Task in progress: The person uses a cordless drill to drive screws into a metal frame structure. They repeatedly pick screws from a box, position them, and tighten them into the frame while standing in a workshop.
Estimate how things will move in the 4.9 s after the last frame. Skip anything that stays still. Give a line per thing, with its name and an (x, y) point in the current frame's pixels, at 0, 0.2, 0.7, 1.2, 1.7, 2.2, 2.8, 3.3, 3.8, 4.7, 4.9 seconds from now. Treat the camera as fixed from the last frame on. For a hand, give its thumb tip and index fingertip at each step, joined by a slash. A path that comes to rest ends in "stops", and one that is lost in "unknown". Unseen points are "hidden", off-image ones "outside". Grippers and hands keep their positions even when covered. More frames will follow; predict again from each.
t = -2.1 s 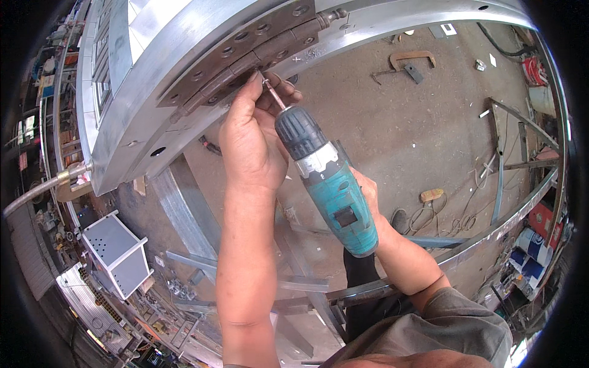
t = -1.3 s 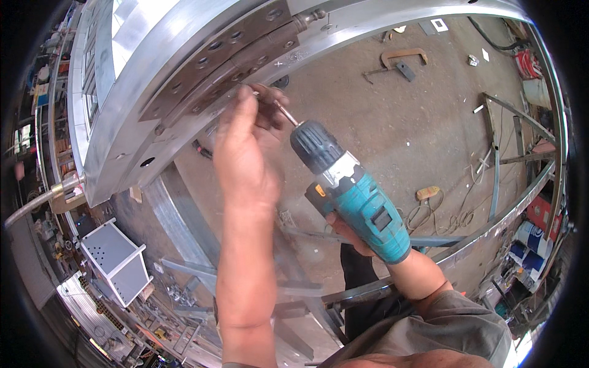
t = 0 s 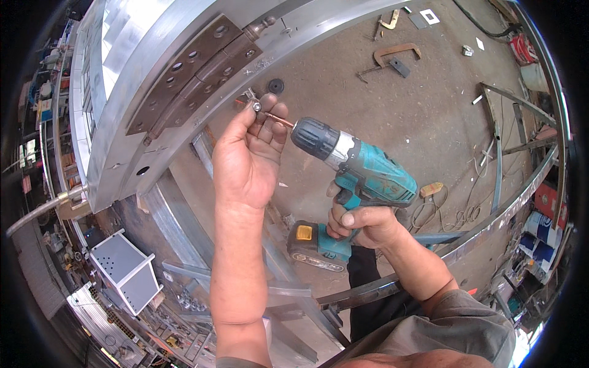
teal cordless drill: (361, 175) (361, 175) (361, 175) (360, 175) (359, 175) (360, 173) (357, 172) (319, 182) (306, 180) (293, 188) (295, 188)
small silver screw: (257, 107) (257, 107) (257, 105) (258, 106) (260, 106) (264, 106) (255, 97) (235, 89) (221, 91) stops
left hand: (245, 109)/(256, 101) (246, 109)/(256, 100) (246, 107)/(256, 100) (247, 108)/(258, 100) (250, 108)/(251, 97) (256, 106)/(254, 96) (248, 99)/(253, 89) (229, 95)/(239, 86) (214, 99)/(224, 90) (211, 97)/(234, 89) (213, 98)/(237, 90)
right hand: (348, 221)/(330, 191) (347, 221)/(330, 190) (346, 221)/(330, 191) (344, 221)/(330, 195) (345, 222)/(330, 193) (347, 220)/(330, 190) (330, 218)/(323, 191) (296, 208)/(298, 195) (290, 204)/(292, 184) (275, 213)/(283, 187) (276, 211)/(283, 193)

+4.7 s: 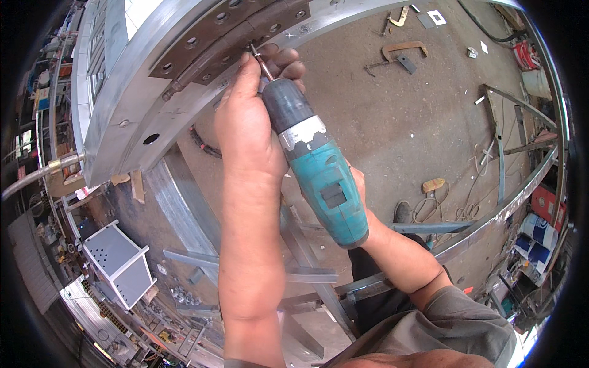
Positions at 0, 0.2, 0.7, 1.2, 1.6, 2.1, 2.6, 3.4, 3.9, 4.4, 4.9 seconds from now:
teal cordless drill: (318, 166) (320, 166) (318, 167) (382, 184) (497, 242) (495, 305) (511, 285) (485, 312) (470, 347) outside outside
small silver screw: (254, 50) (256, 50) (255, 49) (298, 63) hidden hidden hidden hidden hidden hidden hidden
small silver screw: hidden hidden hidden hidden hidden hidden hidden hidden (275, 367) outside outside
left hand: (246, 56)/(271, 52) (248, 58)/(273, 54) (249, 59)/(276, 55) (294, 63)/(307, 61) (237, 264)/(238, 241) (336, 323)/(344, 320) (416, 329)/(404, 312) (242, 303)/(241, 298) outside/(266, 365) outside outside
right hand: (298, 192)/(309, 164) (299, 190)/(308, 171) (301, 192)/(308, 165) (365, 207)/(373, 195) (479, 256)/(485, 255) (485, 320)/(496, 301) (495, 300)/(499, 296) (469, 325)/(471, 322) (455, 358)/(457, 355) outside outside

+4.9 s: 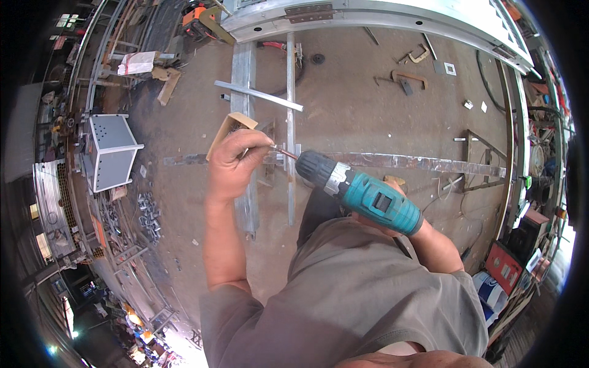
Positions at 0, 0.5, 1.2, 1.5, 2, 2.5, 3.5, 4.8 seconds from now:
teal cordless drill: (363, 192) (361, 177) (324, 72) stops
small silver screw: (271, 146) (283, 114) (313, 26) stops
left hand: (267, 149)/(267, 141) (276, 109)/(282, 108) (310, 27)/(317, 30) (311, 25)/(317, 28) (311, 24)/(316, 27) (312, 23)/(316, 26) (311, 22)/(317, 25) (312, 23)/(321, 26)
right hand: (357, 210)/(351, 200) (351, 195)/(352, 185) (319, 80)/(325, 68) (318, 78)/(324, 67) (316, 76)/(323, 65) (312, 79)/(321, 67) (309, 79)/(319, 69) (311, 78)/(319, 73)

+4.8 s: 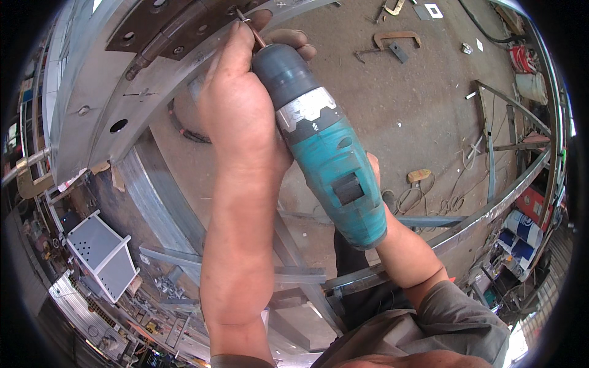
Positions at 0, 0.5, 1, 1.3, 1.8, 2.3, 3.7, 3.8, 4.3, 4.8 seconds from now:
left hand: (238, 26)/(270, 21) (238, 38)/(291, 21) (228, 49)/(276, 37) (248, 50)/(288, 44) (257, 57)/(291, 55) (293, 61)/(326, 79) (294, 65)/(326, 81) (294, 65)/(325, 82) (291, 62)/(323, 84) (288, 61)/(323, 83)
right hand: (305, 179)/(312, 146) (316, 182)/(322, 149) (307, 183)/(316, 144) (313, 185)/(319, 148) (304, 184)/(311, 145) (303, 180)/(309, 150) (306, 177)/(313, 153) (304, 177)/(312, 152) (307, 176)/(314, 152) (308, 171)/(315, 152)

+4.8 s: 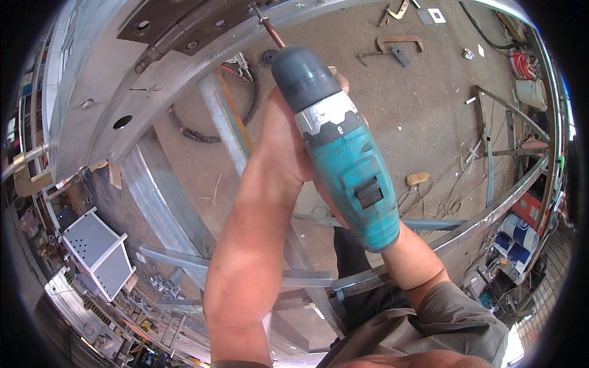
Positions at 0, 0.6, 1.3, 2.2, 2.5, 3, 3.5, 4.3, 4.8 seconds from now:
left hand: (304, 64)/(338, 89) (305, 64)/(335, 88) (303, 63)/(334, 86) (299, 61)/(331, 81) (300, 62)/(331, 83) (303, 63)/(333, 86) (294, 62)/(325, 79) (301, 65)/(333, 88) (300, 66)/(331, 86)

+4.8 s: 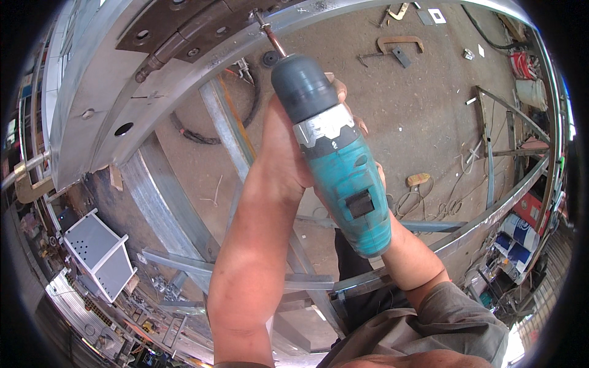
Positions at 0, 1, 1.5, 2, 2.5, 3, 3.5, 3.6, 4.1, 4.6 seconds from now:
left hand: (303, 73)/(334, 93) (307, 74)/(335, 99) (354, 107)/(338, 98) (347, 102)/(337, 97) (334, 86)/(333, 96) (328, 85)/(330, 93) (323, 81)/(335, 95) (323, 82)/(336, 94) (319, 90)/(333, 84) (327, 82)/(333, 94)

